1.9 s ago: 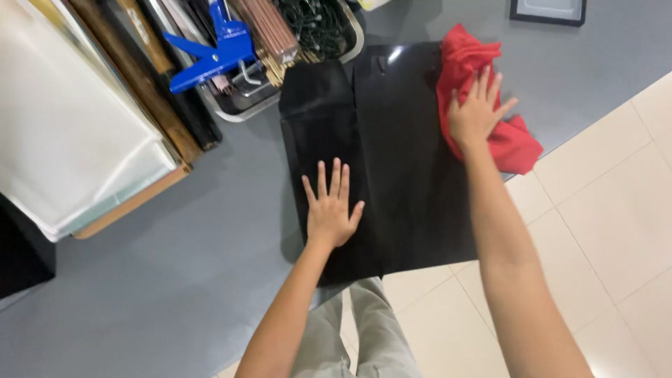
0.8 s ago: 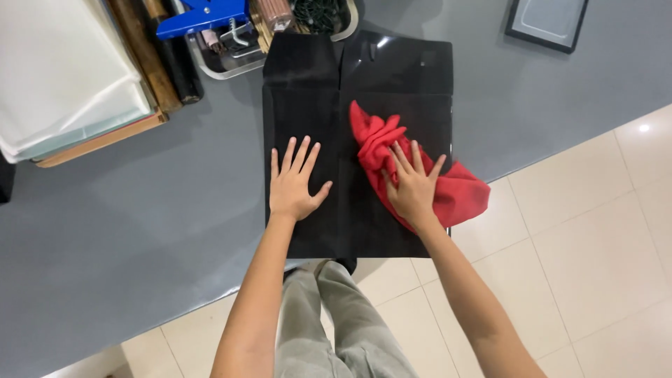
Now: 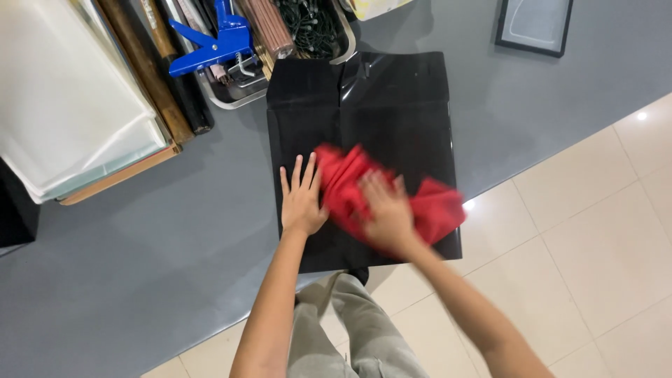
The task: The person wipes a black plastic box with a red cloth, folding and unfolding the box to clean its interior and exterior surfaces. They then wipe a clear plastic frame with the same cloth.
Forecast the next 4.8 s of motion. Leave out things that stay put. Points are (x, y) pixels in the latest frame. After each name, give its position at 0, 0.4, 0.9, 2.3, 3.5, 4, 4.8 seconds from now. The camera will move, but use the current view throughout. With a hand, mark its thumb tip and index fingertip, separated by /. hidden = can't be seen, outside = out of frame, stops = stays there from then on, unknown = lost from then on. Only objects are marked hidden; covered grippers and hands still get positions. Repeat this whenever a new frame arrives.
black plastic folding box: (363, 161) (362, 159) (380, 122) (371, 114) (372, 114) (377, 117) (381, 116)
red cloth: (383, 200) (394, 168) (362, 179) (314, 196) (314, 215) (319, 219) (373, 191)
left hand: (322, 209)/(320, 169) (327, 187)/(319, 155) (298, 181)/(304, 156) (295, 198)/(297, 169) (294, 202)/(299, 156) (298, 191)/(302, 157) (306, 198)/(305, 159)
right hand: (354, 209)/(362, 177) (364, 165)/(387, 141) (344, 173)/(364, 149) (313, 208)/(306, 175) (309, 228)/(310, 212) (312, 226)/(313, 213) (361, 199)/(362, 187)

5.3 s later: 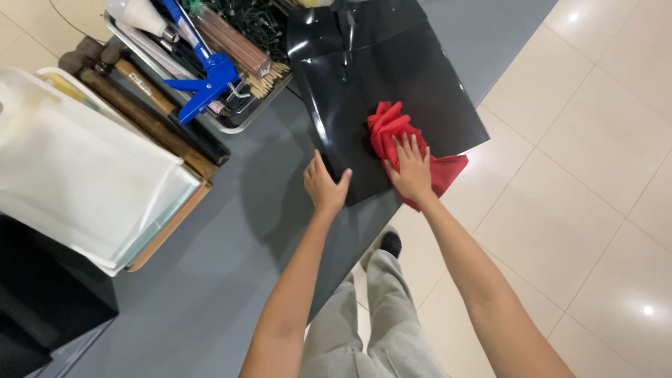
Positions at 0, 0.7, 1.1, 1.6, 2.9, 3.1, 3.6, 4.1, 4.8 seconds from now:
black plastic folding box: (383, 97) (397, 97) (382, 111) (360, 118) (294, 108) (314, 123) (337, 102) (356, 61) (394, 110)
red cloth: (410, 154) outside (497, 173) stops
left hand: (352, 173)/(318, 149) (356, 160)/(346, 144) (342, 157)/(335, 151) (342, 144)/(335, 133) (217, 157)/(221, 138) (244, 165)/(241, 156) (261, 141)/(256, 148) (214, 133)/(221, 114) (269, 116)/(176, 105)
right hand: (385, 161)/(394, 135) (490, 45)/(503, 18) (390, 105)/(392, 79) (378, 85)/(378, 64) (377, 72)/(370, 76) (399, 71)/(389, 68) (424, 73)/(420, 80) (515, 29)/outside (559, 37)/(531, 21)

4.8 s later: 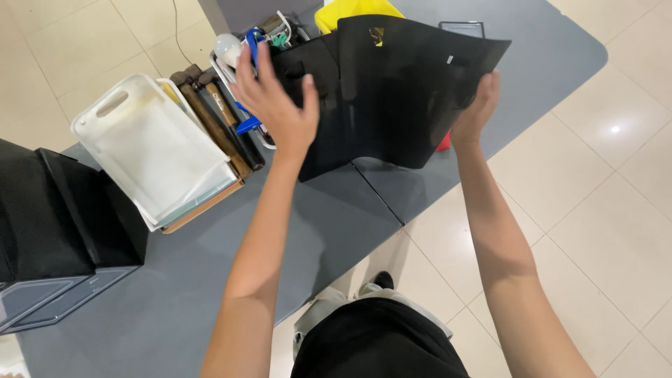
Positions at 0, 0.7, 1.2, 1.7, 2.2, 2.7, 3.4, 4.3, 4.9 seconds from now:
black plastic folding box: (378, 94) (375, 105) (359, 111) (367, 117) (367, 111) (370, 140) (385, 178) (383, 174) (391, 158)
red cloth: (444, 142) (444, 142) (444, 142) (444, 142) (444, 142) (444, 142) (444, 142) (444, 142) (481, 23)
left hand: (303, 73)/(261, 48) (364, 54)/(361, 43) (356, 66)/(352, 61) (340, 67)/(336, 70) (268, 52)/(264, 52) (280, 37)/(271, 35) (415, 161)/(397, 116) (404, 163)/(393, 148) (413, 161)/(406, 144)
right hand: (490, 76)/(476, 68) (449, 121)/(437, 101) (384, 75)/(364, 52) (375, 75)/(385, 86) (468, 44)/(470, 46) (464, 59)/(463, 64) (459, 124)/(463, 124) (465, 137)/(458, 138) (509, 77)/(510, 79)

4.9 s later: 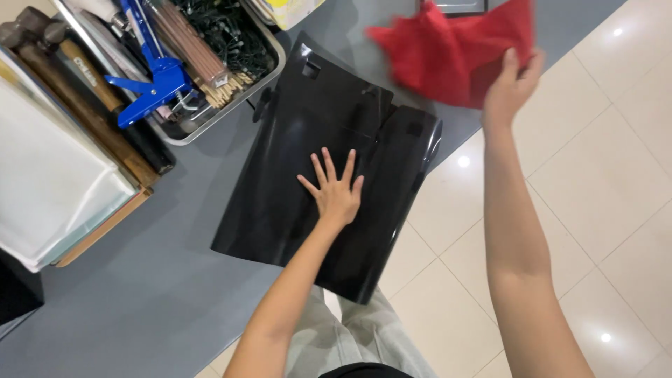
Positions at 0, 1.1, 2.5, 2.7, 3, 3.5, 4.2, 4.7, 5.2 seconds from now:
black plastic folding box: (331, 173) (350, 166) (354, 168) (352, 164) (352, 170) (346, 173) (339, 163) (342, 158) (337, 144)
red cloth: (462, 53) (391, 145) (359, 130) (376, 135) (376, 143) (360, 143) (393, 107) (344, 192) (375, 122)
left hand: (361, 178)/(352, 151) (392, 167)/(367, 138) (391, 175)/(372, 146) (391, 177)/(370, 147) (394, 187)/(374, 152) (300, 184)/(279, 149) (293, 175)/(268, 141) (284, 183)/(268, 139) (299, 169)/(270, 145)
right hand: (513, 50)/(514, 51) (457, 124)/(469, 104) (377, 151)/(381, 125) (421, 130)/(429, 124) (350, 167)/(374, 128) (344, 174)/(353, 142) (374, 126)/(384, 101) (328, 220)/(334, 190) (364, 144)/(367, 119)

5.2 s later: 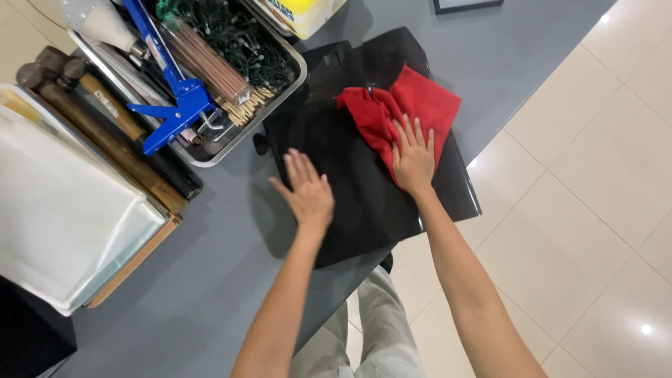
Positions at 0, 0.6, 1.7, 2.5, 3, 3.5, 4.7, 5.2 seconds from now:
red cloth: (404, 121) (380, 92) (384, 98) (338, 137) (309, 152) (282, 158) (313, 90) (344, 88)
left hand: (330, 176)/(300, 155) (355, 172)/(336, 145) (317, 185)/(289, 187) (316, 206)/(304, 207) (314, 207)/(307, 211) (313, 214)/(310, 216) (319, 219)/(311, 190) (316, 209)/(314, 203)
right hand: (395, 144)/(396, 119) (378, 120)/(383, 90) (386, 134)/(377, 105) (333, 169)/(330, 137) (303, 185)/(292, 159) (282, 192)/(268, 170) (289, 105)/(297, 77) (328, 111)/(327, 85)

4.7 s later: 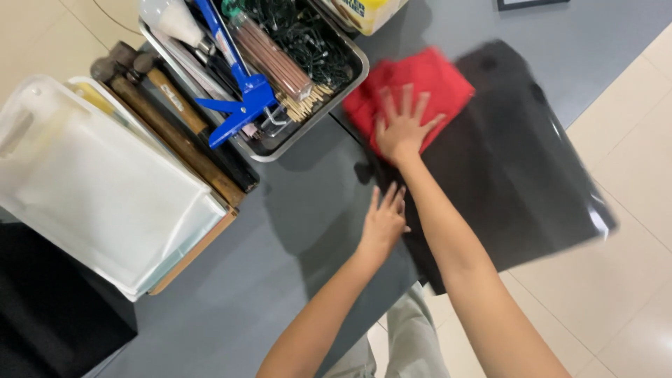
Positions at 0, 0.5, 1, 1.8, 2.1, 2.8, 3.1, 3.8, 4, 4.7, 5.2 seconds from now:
black plastic folding box: (478, 168) (474, 165) (433, 161) (402, 180) (443, 187) (451, 177) (451, 181) (443, 167) (445, 164) (438, 163) (504, 112)
red cloth: (407, 100) (443, 99) (465, 160) (450, 139) (485, 104) (484, 72) (488, 86) (507, 110) (451, 152) (553, 175) (534, 213)
left hand: (406, 230)/(400, 201) (397, 219)/(395, 212) (388, 210)/(385, 209) (420, 176)/(400, 141) (405, 167)/(406, 153) (425, 174)/(409, 132) (425, 174)/(410, 133) (423, 169)/(405, 132) (418, 172)/(403, 137) (426, 167)/(414, 134) (489, 182)/(457, 158)
right hand: (381, 114)/(392, 86) (422, 121)/(424, 95) (443, 184)/(459, 156) (431, 161)/(435, 134) (472, 125)/(474, 97) (465, 96)/(473, 69) (470, 111)/(484, 84) (485, 127)/(506, 103) (432, 183)/(441, 155) (567, 187)/(560, 195) (541, 227)/(537, 224)

